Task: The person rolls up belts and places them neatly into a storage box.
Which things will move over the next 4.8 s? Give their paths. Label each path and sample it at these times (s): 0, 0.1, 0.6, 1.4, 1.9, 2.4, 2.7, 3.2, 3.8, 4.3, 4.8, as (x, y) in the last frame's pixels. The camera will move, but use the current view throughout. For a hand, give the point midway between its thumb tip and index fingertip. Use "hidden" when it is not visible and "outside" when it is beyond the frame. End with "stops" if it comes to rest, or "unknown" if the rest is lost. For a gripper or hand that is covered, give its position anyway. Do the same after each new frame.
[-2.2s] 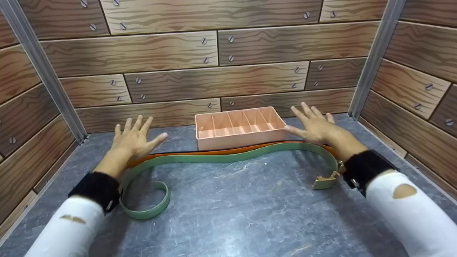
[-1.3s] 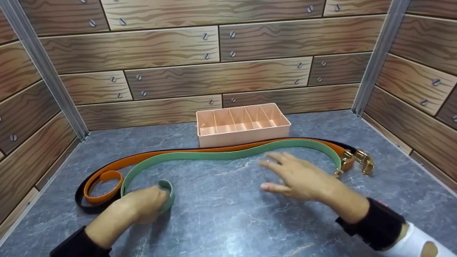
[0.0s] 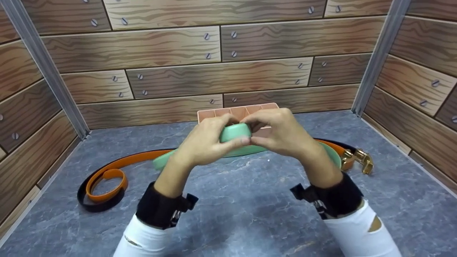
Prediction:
green belt with gold buckle: (235, 134) (234, 135) (234, 136) (233, 139) (236, 141) (241, 148) (246, 149) (235, 145) (174, 166) (235, 152) (236, 153)
left hand: (250, 136) (251, 137) (257, 140) (250, 145) (249, 151) (252, 147) (251, 147) (257, 149) (242, 152) (251, 158) (254, 154)
right hand: (249, 137) (247, 140) (248, 139) (244, 143) (248, 148) (243, 151) (240, 154) (239, 158) (236, 160) (236, 166) (236, 159)

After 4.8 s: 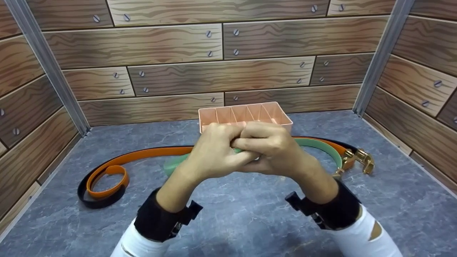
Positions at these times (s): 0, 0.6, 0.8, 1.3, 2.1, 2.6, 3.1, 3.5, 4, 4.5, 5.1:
green belt with gold buckle: (237, 151) (179, 163) (238, 153) (180, 164) (238, 153) (315, 145) (237, 149) (316, 145) (237, 147) (315, 145) (235, 148)
left hand: (255, 152) (257, 149) (264, 149) (262, 145) (267, 145) (259, 142) (264, 133) (259, 141) (265, 136) (258, 143) (252, 152)
right hand: (237, 156) (238, 162) (238, 162) (238, 159) (242, 165) (241, 166) (242, 163) (239, 164) (242, 160) stops

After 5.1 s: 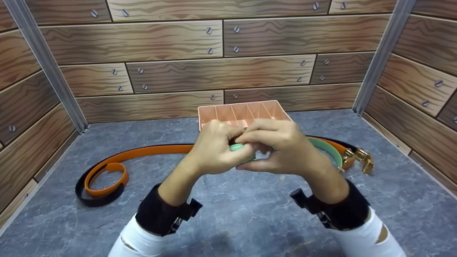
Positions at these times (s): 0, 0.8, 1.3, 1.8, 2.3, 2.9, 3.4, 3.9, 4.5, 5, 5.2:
green belt with gold buckle: (236, 147) (239, 150) (242, 150) (316, 143) (240, 146) (242, 148) (239, 142) (238, 140) (241, 145) (238, 140) (241, 143)
left hand: (253, 151) (263, 154) (257, 153) (248, 152) (261, 152) (260, 153) (259, 148) stops
right hand: (243, 158) (243, 161) (244, 159) (240, 159) (246, 155) (245, 155) (248, 152) (246, 148) (247, 152) stops

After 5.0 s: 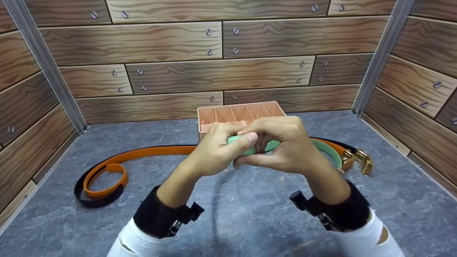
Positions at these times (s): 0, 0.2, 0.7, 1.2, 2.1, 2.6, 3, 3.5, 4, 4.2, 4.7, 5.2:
left hand: (259, 147) (259, 148) (256, 149) (260, 148) (257, 149) (261, 150) (258, 150) (253, 152) (263, 148) (261, 149) (263, 156) (260, 153)

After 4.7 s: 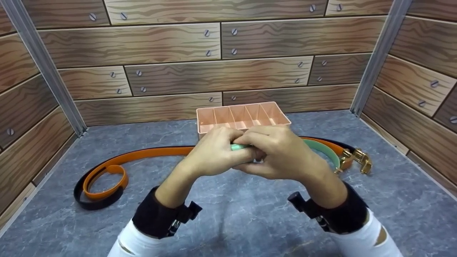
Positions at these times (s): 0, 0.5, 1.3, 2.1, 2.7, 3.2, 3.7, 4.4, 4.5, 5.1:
green belt with gold buckle: (238, 147) (233, 142) (239, 148) (240, 148) (240, 143) (244, 145) (249, 122) (249, 130) (249, 129) (247, 123)
left hand: (261, 157) (258, 153) (258, 157) (253, 154) (257, 152) (258, 136) (255, 126) (252, 138) (252, 137) (252, 131)
right hand: (240, 158) (241, 156) (244, 157) (242, 158) (241, 156) (246, 148) (260, 124) (256, 133) (256, 133) (260, 127)

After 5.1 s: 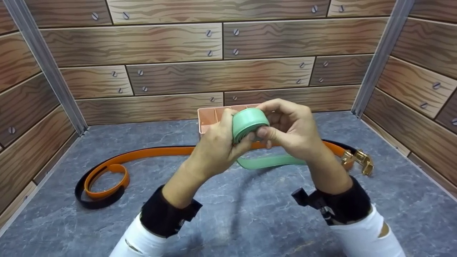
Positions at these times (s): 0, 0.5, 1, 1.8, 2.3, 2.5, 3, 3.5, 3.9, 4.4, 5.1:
green belt with gold buckle: (249, 124) (254, 131) (252, 125) (255, 129) (253, 134) (253, 134) (251, 133) (252, 137) (254, 128) (254, 139) (253, 123)
left hand: (254, 131) (259, 141) (257, 133) (261, 138) (255, 143) (257, 144) (255, 143) (259, 149) (258, 139) (255, 148) (253, 129)
right hand: (262, 127) (262, 134) (265, 128) (265, 132) (261, 139) (261, 139) (260, 140) (264, 142) (266, 131) (261, 143) (266, 122)

